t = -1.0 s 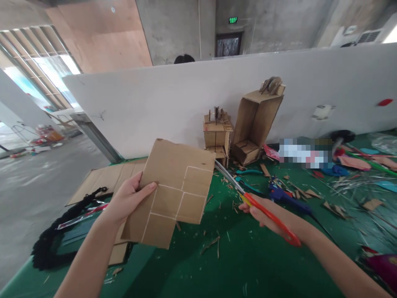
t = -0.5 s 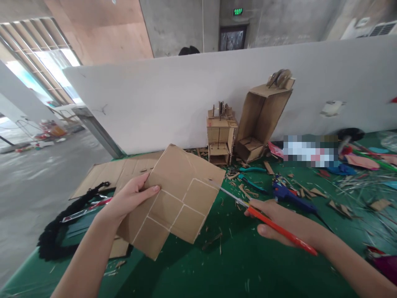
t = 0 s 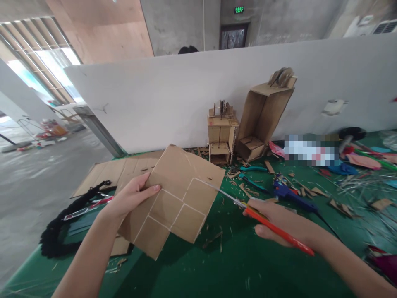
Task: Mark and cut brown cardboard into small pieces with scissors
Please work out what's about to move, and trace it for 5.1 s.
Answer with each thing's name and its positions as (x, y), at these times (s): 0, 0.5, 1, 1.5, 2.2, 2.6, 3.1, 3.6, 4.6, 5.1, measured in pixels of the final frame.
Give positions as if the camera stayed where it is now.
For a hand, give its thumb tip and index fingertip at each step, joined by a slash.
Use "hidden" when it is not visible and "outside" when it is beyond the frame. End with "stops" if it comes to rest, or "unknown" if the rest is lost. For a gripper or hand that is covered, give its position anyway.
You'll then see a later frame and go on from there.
brown cardboard sheet with white lines: (174, 199) (176, 200) (180, 201) (179, 199) (122, 160) (163, 159) (171, 161) (163, 158) (191, 175) (194, 177)
red and yellow handled scissors: (247, 209) (250, 211) (247, 212) (248, 211) (263, 207) (233, 206) (233, 206) (241, 205) (245, 212) (238, 214)
left hand: (161, 186)/(168, 175) (163, 187)/(171, 177) (166, 191)/(174, 182) (165, 191)/(173, 180) (112, 165)/(108, 160) (158, 171)/(155, 166) (164, 173)/(159, 168) (155, 171)/(151, 166) (174, 170)/(175, 156) (178, 172)/(179, 158)
right hand: (250, 228)/(254, 221) (248, 226)/(257, 222) (248, 229)/(257, 225) (244, 222)/(258, 223) (263, 224)/(259, 218) (231, 220)/(242, 222) (233, 220)/(243, 220) (237, 219)/(240, 219) (254, 231)/(252, 218) (244, 234)/(251, 223)

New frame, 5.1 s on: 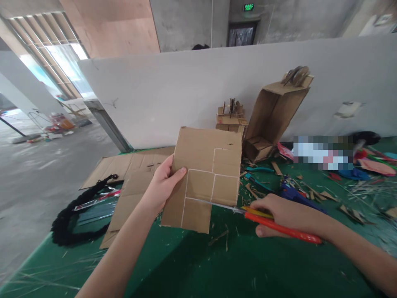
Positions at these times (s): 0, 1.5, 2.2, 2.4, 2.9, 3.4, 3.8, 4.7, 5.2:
brown cardboard sheet with white lines: (204, 175) (199, 183) (202, 180) (201, 182) (202, 182) (207, 178) (209, 176) (209, 177) (213, 175)
red and yellow handled scissors: (246, 214) (239, 226) (238, 222) (238, 224) (238, 226) (238, 224) (240, 215) (240, 213) (242, 212)
left hand: (188, 168)/(189, 154) (186, 173)/(188, 157) (188, 170)/(189, 153) (186, 172)/(188, 154) (187, 172)/(188, 152) (186, 176)/(185, 176) (192, 151)/(194, 146) (188, 156)/(189, 153) (194, 151)/(196, 150)
right hand: (253, 234)/(259, 224) (244, 246)/(255, 238) (241, 242)/(254, 236) (237, 242)/(254, 235) (240, 244)/(252, 236) (239, 246)/(248, 231) (240, 237)/(247, 215) (237, 228)/(249, 214) (239, 222)/(255, 216)

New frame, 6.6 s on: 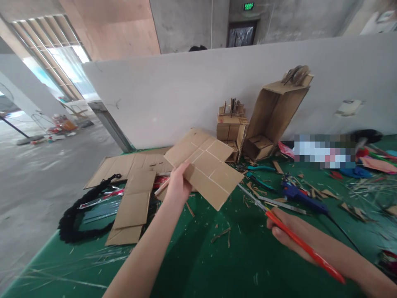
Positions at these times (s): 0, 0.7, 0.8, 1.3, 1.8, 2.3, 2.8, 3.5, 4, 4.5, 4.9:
brown cardboard sheet with white lines: (202, 163) (194, 146) (197, 146) (198, 145) (198, 148) (197, 149) (200, 146) stops
red and yellow handled scissors: (268, 213) (264, 213) (263, 210) (258, 208) (256, 208) (255, 207) (256, 211) (255, 213) (255, 213) (254, 214) (253, 217)
left hand: (189, 162)/(187, 159) (202, 171)/(199, 164) (203, 173)/(200, 166) (203, 174)/(201, 170) (203, 176)/(202, 184) (203, 180)/(202, 188) (205, 183)/(204, 192) (206, 186)/(204, 196) stops
right hand: (269, 230)/(269, 230) (266, 232)/(266, 228) (265, 231)/(265, 228) (260, 226)/(260, 223) (254, 221)/(257, 217) (252, 219)/(258, 222) (255, 227)/(264, 227) (250, 224)/(263, 228) (252, 227)/(263, 229) (248, 224)/(262, 232) (247, 224)/(263, 234)

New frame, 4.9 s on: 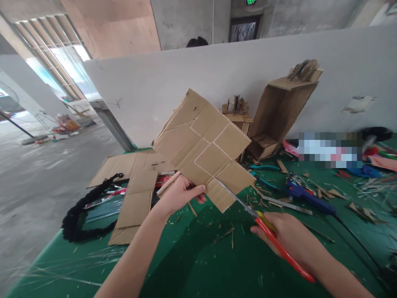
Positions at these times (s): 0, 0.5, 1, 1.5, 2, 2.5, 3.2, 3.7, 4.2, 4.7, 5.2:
brown cardboard sheet with white lines: (203, 147) (181, 141) (188, 144) (195, 149) (204, 150) (204, 154) (203, 153) (205, 153) (210, 155) stops
red and yellow handled scissors: (257, 217) (259, 216) (266, 207) (255, 206) (256, 208) (253, 207) (253, 207) (253, 209) (255, 210) stops
left hand: (207, 187)/(205, 197) (193, 175)/(193, 183) (190, 177)/(190, 172) (194, 182)/(195, 171) (202, 184)/(198, 175) (203, 181)/(200, 175) (207, 181)/(203, 174) (207, 181)/(204, 174) (212, 184)/(209, 177) (212, 186)/(210, 178) (212, 188)/(208, 177)
right hand: (251, 225)/(268, 235) (252, 224)/(269, 232) (265, 221)/(258, 224) (253, 222)/(252, 221) (253, 223)/(254, 223) (247, 220)/(253, 223) (248, 218)/(254, 222) (247, 220)/(253, 224) (248, 217)/(252, 223) (247, 216)/(256, 229) (252, 222)/(255, 228)

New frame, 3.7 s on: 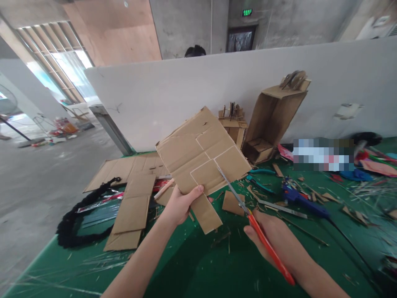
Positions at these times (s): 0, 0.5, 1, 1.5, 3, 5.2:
brown cardboard sheet with white lines: (202, 157) (208, 160) (209, 163) (209, 162) (216, 163) (185, 184)
red and yellow handled scissors: (249, 214) (251, 214) (252, 215) (252, 215) (256, 221) (254, 219)
left hand: (204, 185)/(201, 178) (209, 189)/(206, 182) (209, 191)/(207, 182) (209, 192)/(205, 182) (214, 194)/(210, 182) (177, 174)/(174, 161)
right hand: (244, 224)/(250, 229) (244, 221)/(249, 227) (244, 220)/(253, 233) (248, 226)/(251, 233) (245, 223)/(251, 234) (262, 242)/(264, 231)

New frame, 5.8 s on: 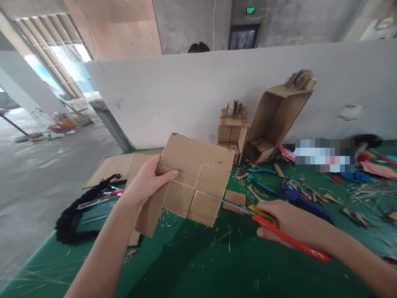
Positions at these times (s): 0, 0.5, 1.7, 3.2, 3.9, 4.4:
brown cardboard sheet with white lines: (188, 180) (183, 179) (191, 183) (190, 180) (188, 161) (176, 149)
red and yellow handled scissors: (254, 214) (258, 217) (257, 217) (252, 221) (249, 213) (245, 218)
left hand: (180, 172)/(177, 158) (174, 170)/(172, 157) (183, 174)/(182, 163) (182, 175)/(182, 161) (181, 163)/(176, 157) (173, 159)/(168, 154)
right hand: (254, 231)/(264, 226) (263, 236)/(264, 225) (257, 234)/(267, 229) (251, 234)/(269, 240) (245, 224)/(251, 233) (241, 232)/(248, 237)

